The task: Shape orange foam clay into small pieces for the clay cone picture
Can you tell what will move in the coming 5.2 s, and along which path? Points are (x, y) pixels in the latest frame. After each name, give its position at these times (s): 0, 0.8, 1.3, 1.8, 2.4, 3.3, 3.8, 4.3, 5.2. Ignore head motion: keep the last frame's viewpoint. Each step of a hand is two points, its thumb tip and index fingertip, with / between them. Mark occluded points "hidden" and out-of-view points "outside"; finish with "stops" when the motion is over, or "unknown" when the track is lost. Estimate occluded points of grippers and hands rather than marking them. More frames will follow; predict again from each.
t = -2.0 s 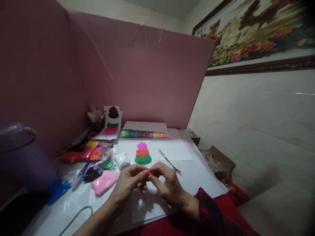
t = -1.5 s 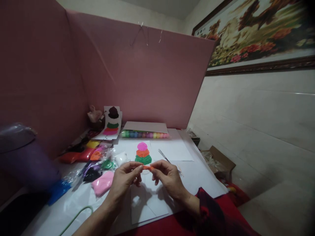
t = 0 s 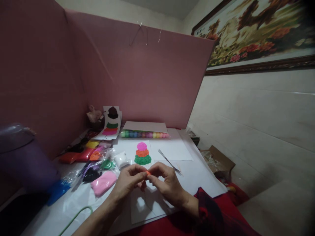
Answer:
small piece of orange foam clay: (148, 173) (149, 171) (147, 170) (149, 174) (149, 168) (149, 172) (149, 166) (148, 171) (149, 172)
left hand: (150, 171)/(148, 173) (149, 170)/(147, 166) (147, 169)/(144, 166) (150, 170)/(149, 174) (145, 169)/(146, 167) (149, 170)/(150, 173) (146, 168)/(147, 166) (151, 173)/(152, 172) (149, 170)/(149, 171)
right hand: (149, 175)/(149, 175) (149, 175)/(146, 164) (148, 179)/(147, 162) (150, 175)/(148, 176) (150, 171)/(150, 170) (150, 175)/(149, 174) (154, 164)/(154, 165) (148, 175)/(148, 171) (150, 171)/(152, 172)

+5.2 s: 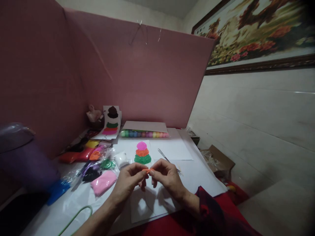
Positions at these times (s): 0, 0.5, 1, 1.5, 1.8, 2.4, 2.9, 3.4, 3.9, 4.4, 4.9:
left hand: (149, 169)/(149, 171) (150, 172)/(151, 165) (149, 169)/(150, 174) (150, 170)/(149, 173) (147, 169)/(147, 168) (150, 171)/(149, 173) (150, 170)/(149, 172) (146, 168)/(146, 166) (150, 171)/(149, 167) (148, 167)/(149, 172) (149, 170)/(149, 174)
right hand: (150, 171)/(152, 172) (152, 166)/(151, 167) (149, 173)/(147, 171) (149, 173)/(149, 174) (152, 166)/(153, 167) (148, 178)/(148, 173) (149, 176)/(148, 174) (152, 165)/(152, 165) (150, 171)/(148, 169) (149, 175)/(148, 174) (150, 177)/(149, 176)

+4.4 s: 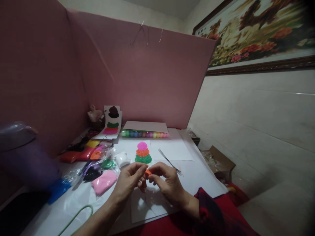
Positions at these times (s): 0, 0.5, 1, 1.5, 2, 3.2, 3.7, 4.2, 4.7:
right hand: (150, 176)/(149, 174) (150, 177)/(149, 176) (152, 168)/(153, 168) (150, 177)/(146, 171) (152, 169)/(152, 169) (151, 168)/(152, 169) (150, 171)/(148, 173) (149, 174)/(148, 174) (149, 170)/(147, 170)

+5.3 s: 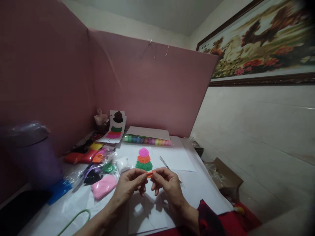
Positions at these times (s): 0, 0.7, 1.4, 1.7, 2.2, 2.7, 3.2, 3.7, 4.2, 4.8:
left hand: (148, 173)/(148, 176) (150, 178)/(151, 180) (151, 178)/(149, 183) (149, 178)/(147, 177) (148, 177)/(146, 174) (150, 177)/(147, 179) (152, 182)/(152, 180) (150, 179)/(148, 181) (149, 177)/(147, 178) (150, 179)/(152, 173)
right hand: (153, 172)/(152, 174) (150, 182)/(149, 177) (150, 184)/(149, 183) (150, 183)/(149, 185) (153, 175)/(151, 175) (151, 178)/(150, 178) (152, 177)/(150, 179) (150, 183)/(150, 181) (153, 174)/(154, 177) (152, 179)/(150, 178)

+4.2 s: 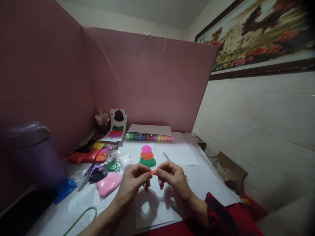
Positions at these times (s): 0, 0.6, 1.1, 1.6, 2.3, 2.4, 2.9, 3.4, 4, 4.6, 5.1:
left hand: (153, 172)/(151, 173) (155, 174)/(156, 168) (153, 170)/(155, 169) (154, 172)/(153, 169) (155, 173)/(154, 176) (155, 173)/(155, 175) (154, 173)/(155, 176) (154, 173)/(155, 175) (153, 171)/(154, 175) (154, 173)/(152, 171) (157, 178)/(155, 171)
right hand: (157, 169)/(159, 172) (156, 173)/(155, 173) (157, 176)/(154, 173) (157, 178)/(155, 174) (157, 178)/(154, 177) (158, 177)/(154, 178) (156, 178)/(155, 177) (156, 178)/(155, 175) (157, 177)/(156, 175) (157, 175)/(156, 175) (159, 168)/(161, 171)

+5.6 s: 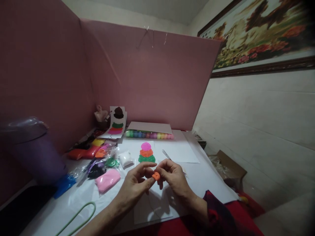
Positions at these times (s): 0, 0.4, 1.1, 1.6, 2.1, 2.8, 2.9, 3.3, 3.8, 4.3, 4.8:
small piece of orange foam clay: (156, 176) (153, 172) (153, 172) (154, 166) (152, 173) (153, 167) (154, 164) (156, 166) (153, 168) (154, 169) (155, 170)
left hand: (158, 176)/(158, 167) (155, 174)/(152, 175) (153, 169)/(154, 173) (148, 165)/(148, 166) (154, 171)/(154, 175) (150, 162)/(150, 168) (153, 159)/(152, 161) (156, 164)/(155, 162) (155, 167)/(155, 166) (155, 168)/(155, 164) (156, 167)/(156, 169)
right hand: (156, 167)/(159, 171) (153, 174)/(155, 171) (154, 177)/(153, 175) (156, 167)/(159, 169) (152, 178)/(153, 176) (156, 168)/(157, 169) (157, 166)/(158, 168) (157, 167)/(156, 167) (156, 170)/(156, 172) (158, 169)/(156, 166) (156, 172)/(154, 173)

